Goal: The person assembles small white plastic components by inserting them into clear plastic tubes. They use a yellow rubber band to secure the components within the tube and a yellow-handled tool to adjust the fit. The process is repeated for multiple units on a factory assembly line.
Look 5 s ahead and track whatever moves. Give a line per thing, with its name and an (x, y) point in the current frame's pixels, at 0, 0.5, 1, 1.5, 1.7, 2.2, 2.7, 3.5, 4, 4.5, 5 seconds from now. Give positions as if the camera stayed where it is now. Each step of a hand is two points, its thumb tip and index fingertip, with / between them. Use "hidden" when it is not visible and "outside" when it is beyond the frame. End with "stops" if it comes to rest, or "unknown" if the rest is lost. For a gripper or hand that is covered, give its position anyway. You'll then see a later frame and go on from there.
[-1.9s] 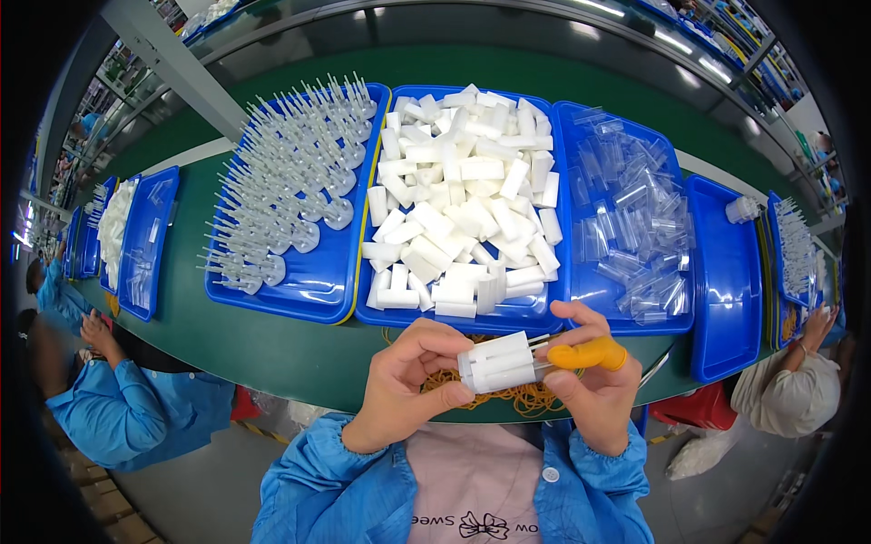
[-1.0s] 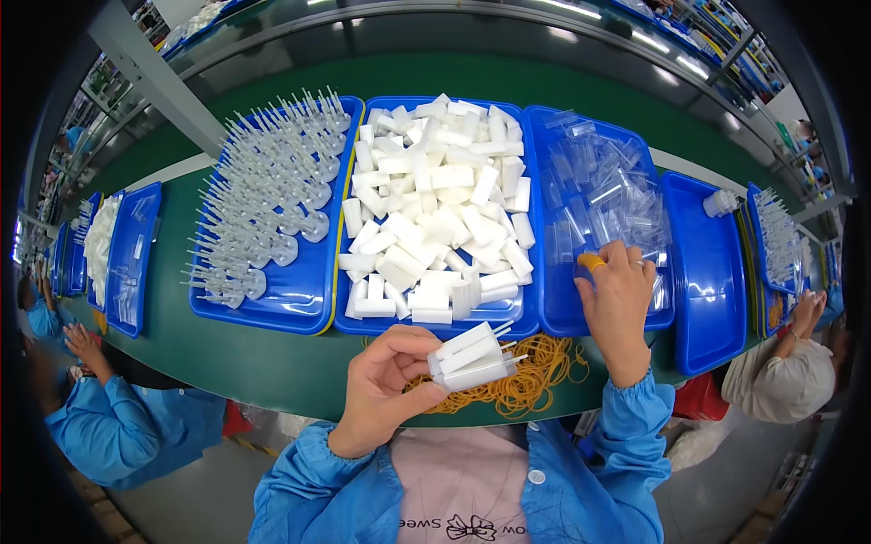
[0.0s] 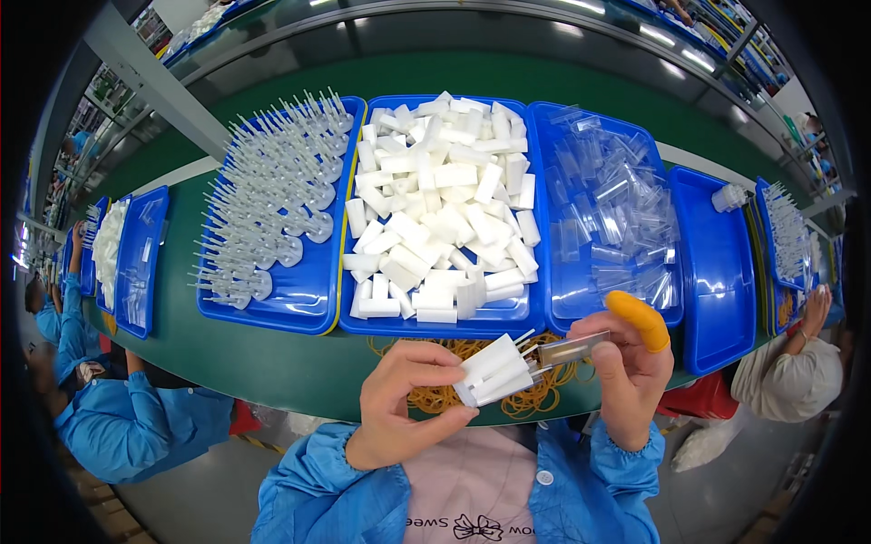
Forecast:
pronged holder with white foam pieces: (494, 371) (502, 374) (505, 371) (495, 348) (490, 360) (495, 374) (473, 351) (483, 360) (491, 369) (499, 387) (502, 375)
clear plastic sleeve: (572, 350) (563, 352) (557, 357) (551, 345) (549, 359) (512, 380) (481, 367) hidden hidden hidden hidden
clear plastic sleeve: hidden hidden hidden hidden hidden hidden hidden (571, 349) (560, 362) (562, 382) (548, 385)
left hand: (470, 409)/(459, 374) (479, 410)/(482, 367) (476, 408)/(511, 374) (471, 391)/(470, 343) (465, 395)/(465, 344) (473, 409)/(468, 359) (444, 384)/(443, 336) (461, 397)/(453, 350) (466, 405)/(464, 363) (470, 421)/(499, 388) (475, 412)/(467, 356)
right hand: (596, 347)/(612, 295) (585, 349)/(595, 288) (578, 350)/(582, 298) (573, 352)/(584, 326) (564, 364)/(576, 340) (528, 393)/(539, 365) (570, 270)/(577, 244) (587, 360)/(584, 326) (573, 352)/(577, 345) (574, 380)/(587, 359) (568, 381)/(579, 362)

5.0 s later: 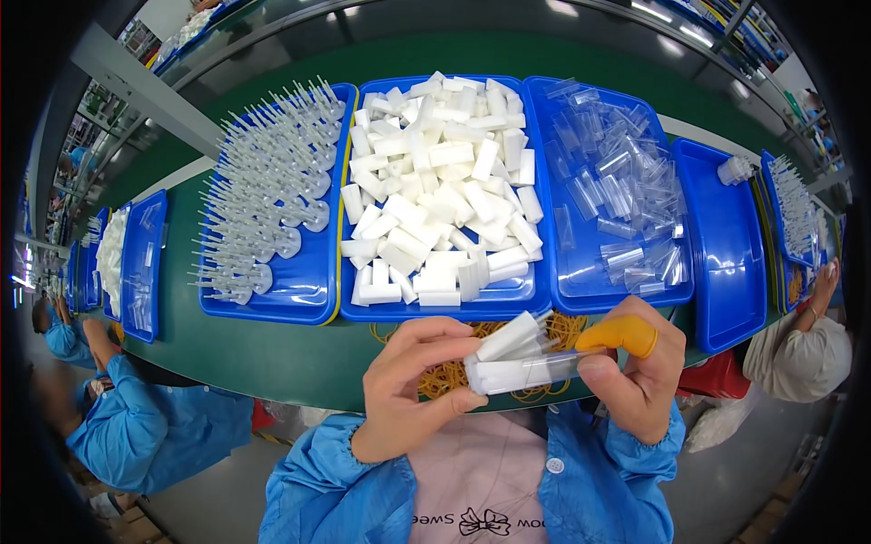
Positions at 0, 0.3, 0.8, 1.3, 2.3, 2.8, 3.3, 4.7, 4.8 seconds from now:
pronged holder with white foam pieces: (508, 358) (505, 366) (497, 355) (514, 365) (484, 333) (480, 333) (493, 344) (502, 384) (502, 384)
clear plastic sleeve: (555, 367) (566, 352) (555, 352) (530, 364) hidden hidden hidden hidden hidden
clear plastic sleeve: hidden hidden hidden hidden hidden (588, 246) (560, 314) hidden hidden
left hand: (481, 398)/(470, 339) (473, 405)/(471, 345) (471, 392)/(462, 326) (485, 402)/(478, 344) (458, 366)/(455, 312) (461, 370)/(448, 318) (472, 384)/(462, 334) (483, 365)/(534, 353) (483, 365)/(532, 352)
right hand: (576, 362)/(587, 342) (568, 356)/(590, 326) (566, 360)/(586, 331) (555, 371)/(572, 346) (580, 235)/(587, 219) (594, 261)/(603, 208) (552, 333)/(584, 275) (492, 437)/(506, 316) (490, 437)/(503, 318)

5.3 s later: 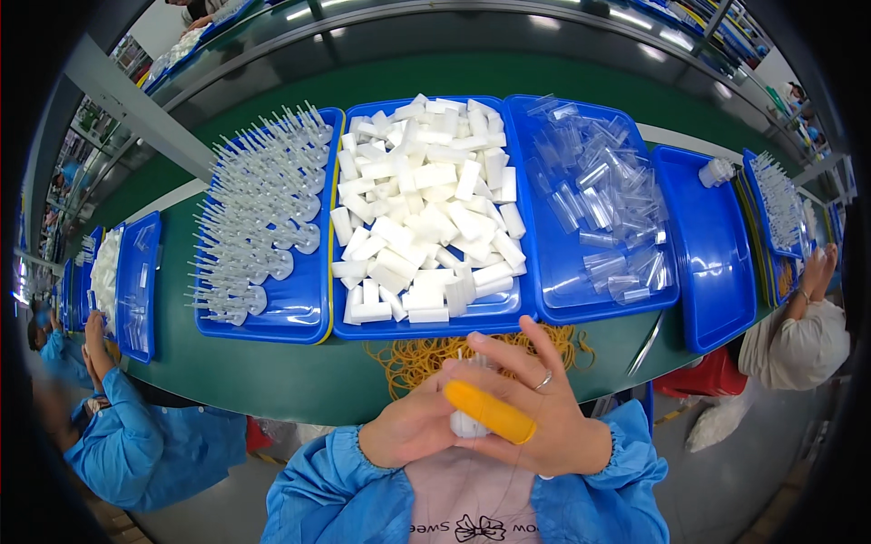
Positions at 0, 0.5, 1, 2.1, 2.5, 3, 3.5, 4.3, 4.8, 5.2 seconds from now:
pronged holder with white foam pieces: (471, 407) (398, 372) (424, 411) (455, 435) (484, 415) (483, 398) (441, 375) (475, 400) (437, 366) (432, 382)
yellow rubber band: hidden hidden (552, 372) (515, 402) (479, 428) (488, 425) (479, 423) (456, 391) (440, 370) (436, 383)
metal tweezers: (645, 345) (645, 345) (645, 345) (645, 345) (645, 345) (645, 345) (645, 345) (645, 345) (650, 341) (622, 366)
left hand: (455, 377)/(493, 360) (377, 368)/(412, 346) (480, 424)/(461, 388) (466, 491)/(516, 439) (500, 442)/(502, 400) (502, 414)/(509, 382) (440, 378)/(486, 332) (488, 423)/(490, 344) (452, 388)/(453, 314) (436, 404)/(454, 336)
right hand: (471, 438)/(453, 388) (593, 356)/(603, 340) (555, 386)/(564, 371) (583, 381)/(501, 354) (490, 484)/(452, 457) (502, 472)/(514, 455) (515, 461)/(529, 445) (526, 416)/(532, 368) (615, 402)/(644, 356) (631, 387)/(636, 366)

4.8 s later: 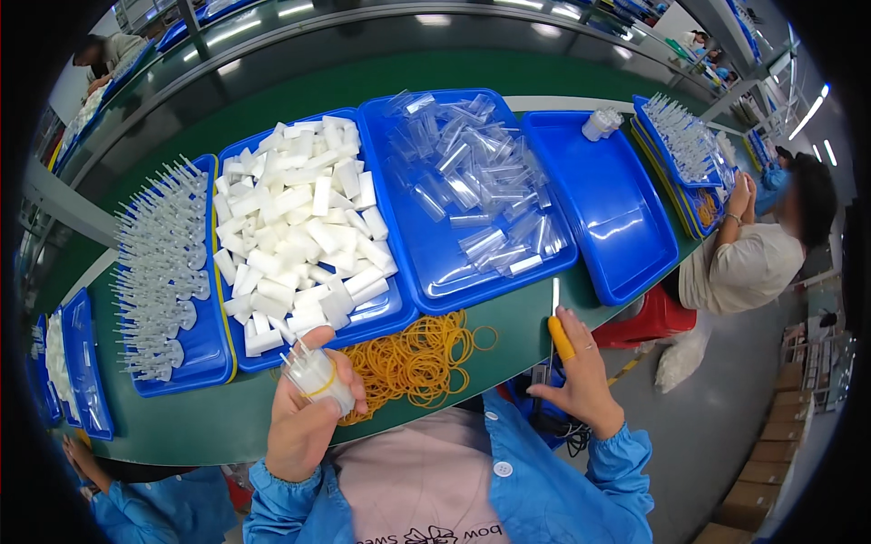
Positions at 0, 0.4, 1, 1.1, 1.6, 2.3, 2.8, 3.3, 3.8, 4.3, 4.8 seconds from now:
pronged holder with white foam pieces: (318, 379) (314, 395) (350, 431) (356, 433) (349, 442) (352, 400) (363, 403) (366, 411) (358, 410) (356, 403) (368, 408)
yellow rubber band: (323, 382) (319, 395) hidden hidden hidden hidden (362, 412) (364, 418) (356, 420) (355, 414) (370, 420)
metal tweezers: (555, 307) (530, 338) (438, 423) (438, 430) (463, 438) (502, 347) (413, 338) (410, 351) (426, 337) (413, 351) (422, 324)
left hand: (328, 397)/(329, 327) (313, 415)/(333, 347) (396, 431)/(371, 403) (404, 448)/(383, 409) (395, 452)/(383, 405) (382, 438)/(367, 355) (398, 431)/(369, 361) (401, 439)/(384, 376) (396, 443)/(372, 368) (390, 430)/(370, 369) (371, 428)/(372, 362)
right hand: (541, 375)/(558, 323) (555, 356)/(552, 335) (462, 427)/(444, 409) (459, 434)/(441, 415) (472, 456)/(472, 390) (471, 363)/(442, 357) (398, 360)/(384, 362) (387, 378)/(380, 379) (413, 348)/(396, 353) (386, 373)/(378, 366) (406, 346)/(390, 354)

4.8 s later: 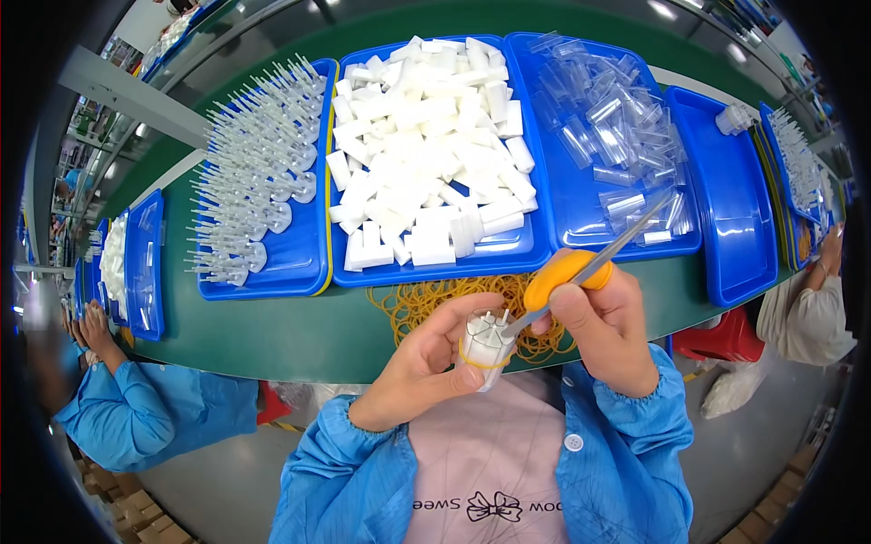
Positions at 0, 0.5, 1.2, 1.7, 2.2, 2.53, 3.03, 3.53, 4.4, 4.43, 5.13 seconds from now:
pronged holder with white foam pieces: (483, 350) (477, 344) (493, 351) (487, 355) (489, 354) (483, 351) (488, 343) (533, 342) (549, 338) stops
yellow rubber band: (482, 363) (481, 356) (496, 363) (485, 361) (484, 361) (478, 357) (487, 347) (535, 343) (552, 335) (551, 332) (547, 341)
metal tweezers: (589, 267) (577, 289) (577, 266) (603, 263) (575, 268) (617, 281) (668, 275) (660, 279) stops
left hand: (490, 373)/(493, 299) (472, 348)/(496, 313) (485, 347)/(519, 332) (464, 336)/(513, 320) (466, 329)/(511, 318) (462, 305)/(517, 321) (460, 324)/(523, 302) (524, 329)/(558, 306) (540, 331)/(567, 297) (541, 331)/(568, 296) (529, 331)/(563, 305)
right hand: (559, 288)/(534, 294) (525, 318)/(512, 312) (537, 305)/(516, 313) (573, 286)/(549, 291) (544, 305)/(529, 310) (580, 297)/(562, 292) (682, 298)/(689, 282) (532, 388)/(558, 300) (531, 390)/(564, 290) (531, 390)/(563, 291) (524, 384)/(555, 299)

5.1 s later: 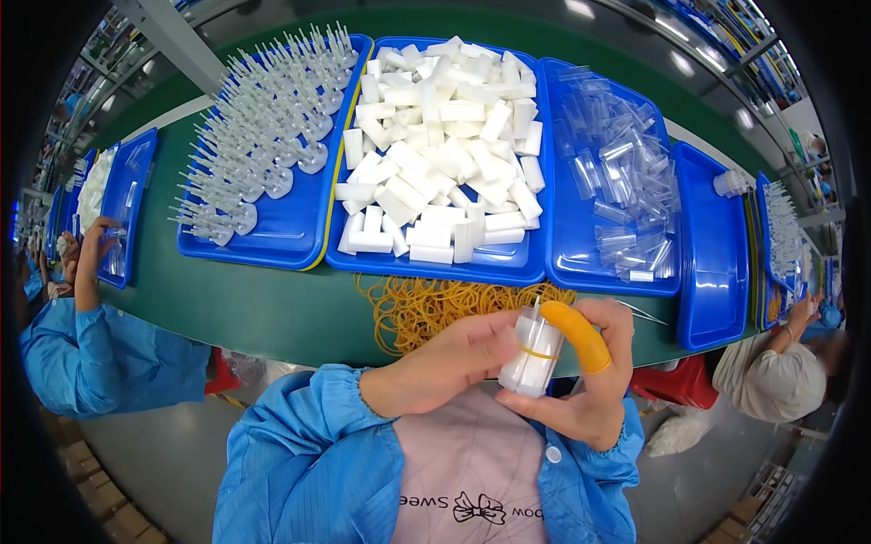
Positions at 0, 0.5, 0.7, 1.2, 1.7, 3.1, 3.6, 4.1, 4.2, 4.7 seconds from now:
pronged holder with white foam pieces: (532, 352) (527, 353) (523, 350) (527, 348) (535, 384) (725, 179) stops
yellow rubber band: (535, 354) (531, 356) (524, 348) (528, 345) (519, 381) hidden hidden hidden hidden hidden
bare pronged plastic holder: hidden hidden hidden hidden hidden hidden hidden (299, 200) (332, 232) (468, 347)
white foam piece: hidden hidden hidden hidden hidden hidden (521, 141) (534, 137) (524, 136) (589, 314)
left hand: (522, 341)/(551, 323) (524, 353)/(546, 326) (523, 352)/(543, 320) (521, 344)/(540, 325) (520, 412)/(538, 323) (304, 218)/(303, 211) (308, 163)/(306, 135) (274, 222)/(277, 187) (311, 254)/(316, 222) (433, 390)/(438, 364)
right hand: (506, 392)/(550, 315) (501, 394)/(551, 315) (499, 391)/(543, 315) (501, 384)/(544, 314) (528, 433)/(548, 339) (525, 129)/(537, 120) (512, 156)/(527, 134) (537, 146)/(540, 125) (535, 141)/(534, 126) (611, 313)/(593, 288)

